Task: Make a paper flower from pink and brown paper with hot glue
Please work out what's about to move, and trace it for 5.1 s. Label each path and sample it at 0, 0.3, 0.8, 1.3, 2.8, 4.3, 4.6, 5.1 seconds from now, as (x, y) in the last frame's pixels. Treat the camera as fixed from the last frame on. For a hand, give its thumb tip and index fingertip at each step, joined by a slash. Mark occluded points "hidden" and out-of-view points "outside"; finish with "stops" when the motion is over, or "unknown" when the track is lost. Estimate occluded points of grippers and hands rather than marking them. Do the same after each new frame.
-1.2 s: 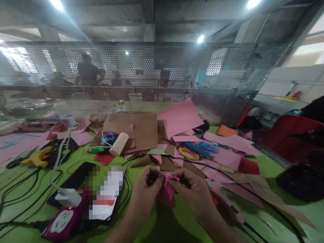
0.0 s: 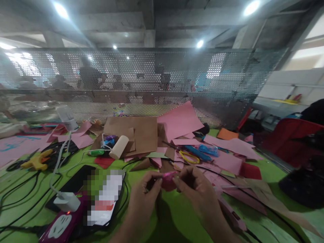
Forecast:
pink clay packet: (168, 181) (173, 176) (171, 177) (170, 178) (166, 185) (166, 191) (166, 189) (159, 181)
small pink clay ball: hidden hidden hidden hidden hidden (172, 187) (178, 183) (178, 178)
left hand: (161, 179)/(164, 178) (167, 191)/(172, 182) (166, 184)/(169, 188) (168, 187)/(169, 186) (166, 182)/(163, 195) (164, 189)/(162, 199) (166, 183)/(163, 197) (169, 187)/(164, 182)
right hand: (175, 177)/(179, 178) (171, 180)/(173, 181) (171, 182)/(171, 181) (172, 184)/(170, 183) (170, 186)/(166, 179) (176, 189)/(172, 189) (176, 184)/(178, 184) (179, 175)/(183, 177)

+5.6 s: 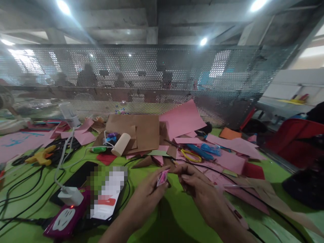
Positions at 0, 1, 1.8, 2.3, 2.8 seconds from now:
pink clay packet: (163, 178) (144, 161) (127, 167) stops
left hand: (167, 182)/(170, 169) (143, 152)/(148, 152) unknown
right hand: (182, 178)/(176, 173) (185, 166)/(179, 165) unknown

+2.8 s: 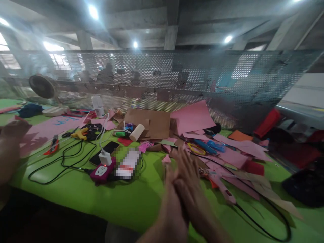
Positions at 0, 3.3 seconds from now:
left hand: (170, 161)/(182, 153) (159, 162)/(165, 149)
right hand: (174, 183)/(172, 156) (152, 193)/(148, 159)

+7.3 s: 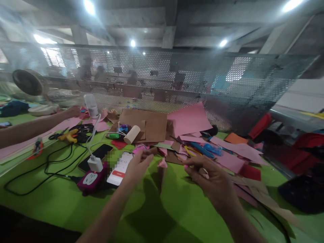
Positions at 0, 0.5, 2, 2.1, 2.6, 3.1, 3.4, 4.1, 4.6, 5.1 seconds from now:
small pink clay ball: (178, 180) (190, 167) (199, 164) (199, 164) (197, 165) (196, 165) (195, 165) (193, 162) (198, 169) (198, 168)
brown paper cone with pink swirl top: (163, 170) (164, 169) (183, 180) (183, 180) (184, 178) (183, 179) (183, 180) (182, 178) (187, 184) (186, 184)
left hand: (154, 155)/(153, 156) (164, 173)/(159, 173) (190, 193)/(186, 177) (191, 193)/(186, 176) (192, 190)/(187, 176) (192, 191)/(187, 177) (190, 192)/(188, 177) (189, 190)/(186, 175) (189, 195)/(194, 194) (189, 197)/(192, 188)
right hand: (185, 168)/(184, 165) (190, 168)/(189, 165) (200, 163)/(199, 162) (200, 164)/(198, 162) (198, 164)/(197, 163) (197, 165)/(195, 164) (196, 164)/(194, 165) (197, 166)/(193, 160) (200, 168)/(195, 164) (203, 168)/(194, 161)

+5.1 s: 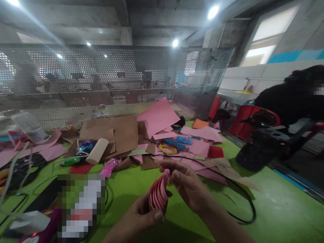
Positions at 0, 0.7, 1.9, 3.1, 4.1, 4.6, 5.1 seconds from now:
brown paper cone with pink swirl top: (158, 196) (157, 193) (157, 187) (158, 192) (157, 191) (157, 189) (157, 187)
left hand: (163, 213)/(168, 193) (162, 209)/(165, 187) (158, 199)/(157, 177) (158, 205)/(169, 193) (160, 203)/(165, 189) (162, 202)/(161, 181) (165, 201)/(164, 182)
right hand: (170, 172)/(162, 164) (166, 176)/(161, 165) (163, 168)/(165, 170) (164, 169)/(164, 168) (166, 167)/(163, 165) (164, 168)/(165, 168) (165, 167)/(165, 167)

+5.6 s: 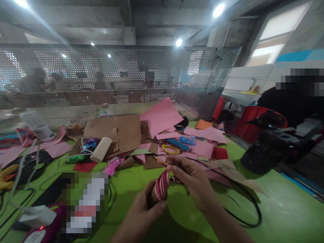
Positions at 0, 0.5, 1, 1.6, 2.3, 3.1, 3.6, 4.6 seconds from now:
small pink clay ball: (169, 167) (169, 168) (168, 166) (169, 169) (169, 169) (169, 169) (169, 169) (149, 162)
brown paper cone with pink swirl top: (160, 188) (160, 187) (160, 188) (161, 190) (161, 190) (161, 189) (160, 186) (144, 176)
left hand: (168, 201)/(168, 182) (168, 200)/(167, 182) (166, 202)/(165, 181) (164, 205)/(170, 191) (164, 204)/(169, 189) (165, 204)/(167, 184) (163, 200)/(161, 176) (149, 180)/(146, 185)
right hand: (168, 166)/(166, 160) (169, 167)/(167, 162) (170, 167)/(166, 158) (170, 171)/(167, 167) (170, 168)/(169, 165) (168, 170)/(169, 169) (167, 169)/(168, 169) (180, 159)/(167, 159)

